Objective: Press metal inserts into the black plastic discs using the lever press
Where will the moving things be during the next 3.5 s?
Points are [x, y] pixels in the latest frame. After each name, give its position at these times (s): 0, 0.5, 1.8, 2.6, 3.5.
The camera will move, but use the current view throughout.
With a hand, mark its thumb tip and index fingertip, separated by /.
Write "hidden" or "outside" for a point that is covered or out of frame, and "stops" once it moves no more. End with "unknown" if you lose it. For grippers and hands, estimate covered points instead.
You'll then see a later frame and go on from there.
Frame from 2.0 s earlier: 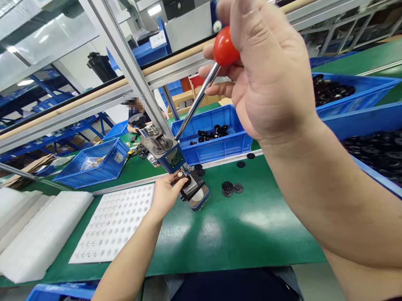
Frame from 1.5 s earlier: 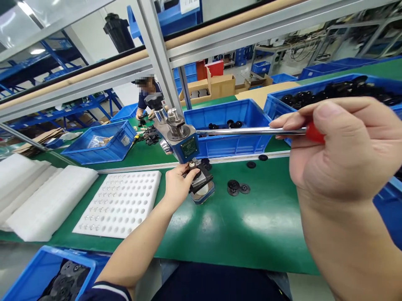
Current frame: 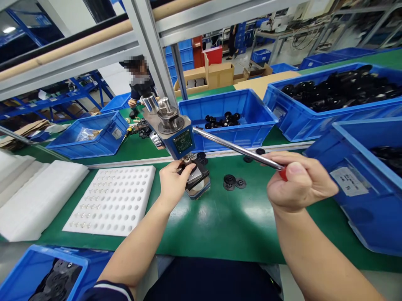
steel press lever with red knob: [242, 150] [231, 153] [226, 153] [261, 35] [261, 35]
black disc assembly with metal insert: [186, 165] [186, 163] [182, 164] [193, 226] [199, 233]
left hand: [193, 164]/[192, 163] [193, 162]/[192, 162] [190, 163]/[186, 163] [190, 224]/[192, 225] [192, 231]/[195, 224]
right hand: [287, 164]/[275, 158] [272, 168]/[255, 165] [260, 173]/[249, 170] [211, 229]/[208, 221] [203, 237]/[201, 227]

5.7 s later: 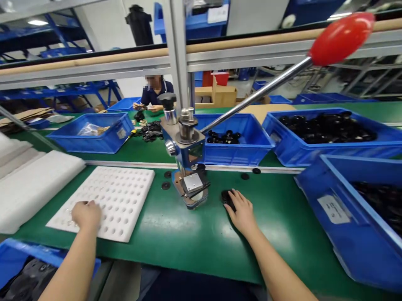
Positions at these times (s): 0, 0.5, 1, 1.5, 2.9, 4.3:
small metal insert shaft: hidden hidden [141, 206] [204, 227] [198, 223] [198, 228]
black plastic disc: [226, 196] [228, 202] [226, 202] [209, 224] [198, 223] [199, 228]
black plastic disc: [245, 176] [245, 176] [245, 176] [245, 176] [243, 200] [221, 220]
right hand: [228, 203]/[228, 193] [228, 202]/[228, 198] [225, 201]/[229, 191] [211, 226]/[204, 220] [243, 199]/[238, 193] [218, 223]/[221, 212]

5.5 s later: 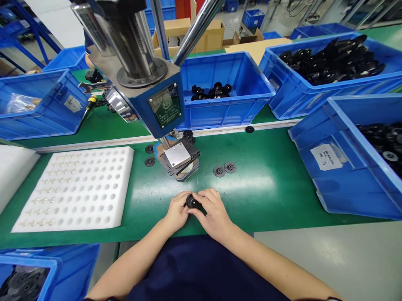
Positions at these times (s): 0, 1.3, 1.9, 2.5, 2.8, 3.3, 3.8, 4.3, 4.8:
steel press lever with red knob: [204, 18] outside [297, 37] [267, 101] [256, 111] [240, 121] [223, 126] [223, 126] [220, 128]
small metal insert shaft: [190, 201] [162, 140] [167, 139] [170, 140] [170, 140] [171, 139] [170, 139] [170, 141] [165, 144]
black plastic disc: [190, 201] [163, 143] [168, 144] [171, 144] [171, 144] [172, 144] [172, 143] [171, 145] [167, 147]
black plastic disc: [194, 202] [173, 145] [175, 144] [176, 143] [176, 143] [177, 143] [177, 143] [175, 145] [174, 146]
left hand: [192, 201]/[199, 199] [174, 143]/[169, 137] [177, 147]/[176, 141] [178, 145]/[179, 140] [178, 145]/[178, 140] [178, 145]/[177, 142] [179, 144]/[177, 142] [179, 143]/[176, 143] [175, 143]/[171, 141]

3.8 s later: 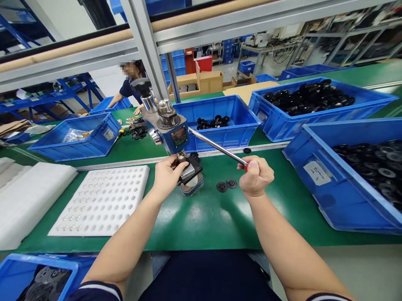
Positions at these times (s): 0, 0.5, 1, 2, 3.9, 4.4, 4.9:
steel press lever with red knob: [220, 148] [219, 148] [214, 149] [214, 79] stops
small metal insert shaft: [180, 158] [180, 159] [176, 162] [188, 211] hidden hidden hidden
black plastic disc: [182, 161] [181, 163] [177, 164] [185, 211] hidden hidden hidden
black plastic disc: [185, 160] [184, 161] [181, 162] [187, 211] hidden hidden hidden
small metal insert shaft: hidden hidden hidden hidden hidden [96, 193] [141, 196]
black plastic disc: [247, 150] [247, 150] [247, 150] [247, 150] [244, 151] [237, 166] [236, 168]
left hand: [186, 162]/[185, 161] [186, 161]/[185, 161] [184, 161]/[181, 160] [179, 208]/[185, 208] unknown
right hand: [252, 162]/[241, 164] [252, 159]/[241, 154] [249, 161]/[237, 164] [196, 211]/[193, 212] [237, 159]/[241, 150] [235, 174]/[234, 167] [234, 191]/[229, 186]

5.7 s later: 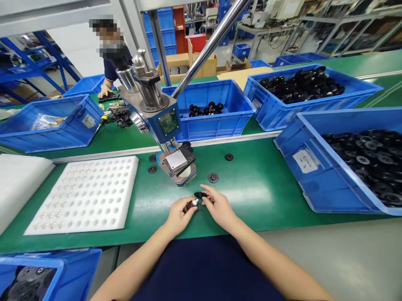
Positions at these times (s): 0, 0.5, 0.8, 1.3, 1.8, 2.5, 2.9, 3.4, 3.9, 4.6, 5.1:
small metal insert shaft: [192, 203] [191, 203] [192, 199] [188, 197] [185, 197] [190, 206] [190, 208] [190, 209] [189, 209] [182, 198] [166, 148]
black plastic disc: [201, 195] [195, 197] [192, 199] [187, 197] [186, 196] [190, 206] [190, 207] [189, 207] [189, 207] [185, 197] [170, 154]
black plastic disc: [229, 156] [229, 156] [229, 156] [227, 183] [223, 189] [199, 200] [193, 206] [192, 205] [192, 205] [189, 196] [175, 155]
left hand: [195, 206]/[196, 201] [193, 205]/[196, 201] [192, 203]/[192, 200] [192, 201]/[190, 198] [188, 200]/[189, 202] [194, 206]/[196, 206] [191, 209]/[197, 205] [193, 209]/[197, 206] [193, 209]/[197, 205] [185, 206]/[181, 199] [175, 150]/[170, 147]
right hand: [204, 197]/[199, 187] [203, 205]/[193, 197] [212, 194]/[204, 182] [225, 181]/[221, 179] [217, 190]/[221, 182] [198, 204]/[201, 192] [189, 211]/[191, 200] [190, 211]/[191, 201] [189, 211]/[190, 200] [207, 198]/[202, 189] [213, 186]/[208, 185]

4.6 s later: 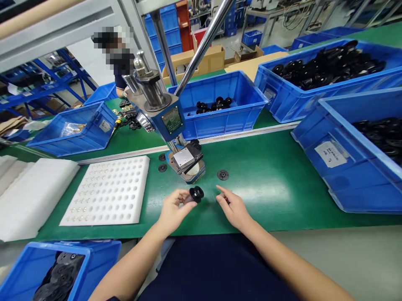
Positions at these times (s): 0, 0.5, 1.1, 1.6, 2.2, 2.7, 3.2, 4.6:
steel press lever with red knob: [207, 39] [207, 39] [234, 31] [256, 98] [237, 122] [221, 131] [220, 130] [249, 111]
small metal insert shaft: [192, 196] [174, 147] [177, 146] [180, 145] [178, 145] [178, 145] [179, 145] [171, 161]
black plastic disc: [194, 195] [177, 153] [178, 150] [181, 149] [180, 149] [180, 149] [181, 148] [177, 164]
black plastic disc: [199, 193] [182, 153] [182, 148] [183, 147] [183, 147] [184, 147] [185, 146] [178, 165]
left hand: [195, 204]/[191, 197] [182, 148]/[177, 146] [183, 152]/[184, 146] [186, 149]/[188, 144] [185, 149]/[186, 145] [185, 149]/[185, 145] [185, 149]/[185, 146] [174, 158]/[174, 160]
right hand: [217, 196]/[212, 187] [223, 184]/[218, 183] unknown

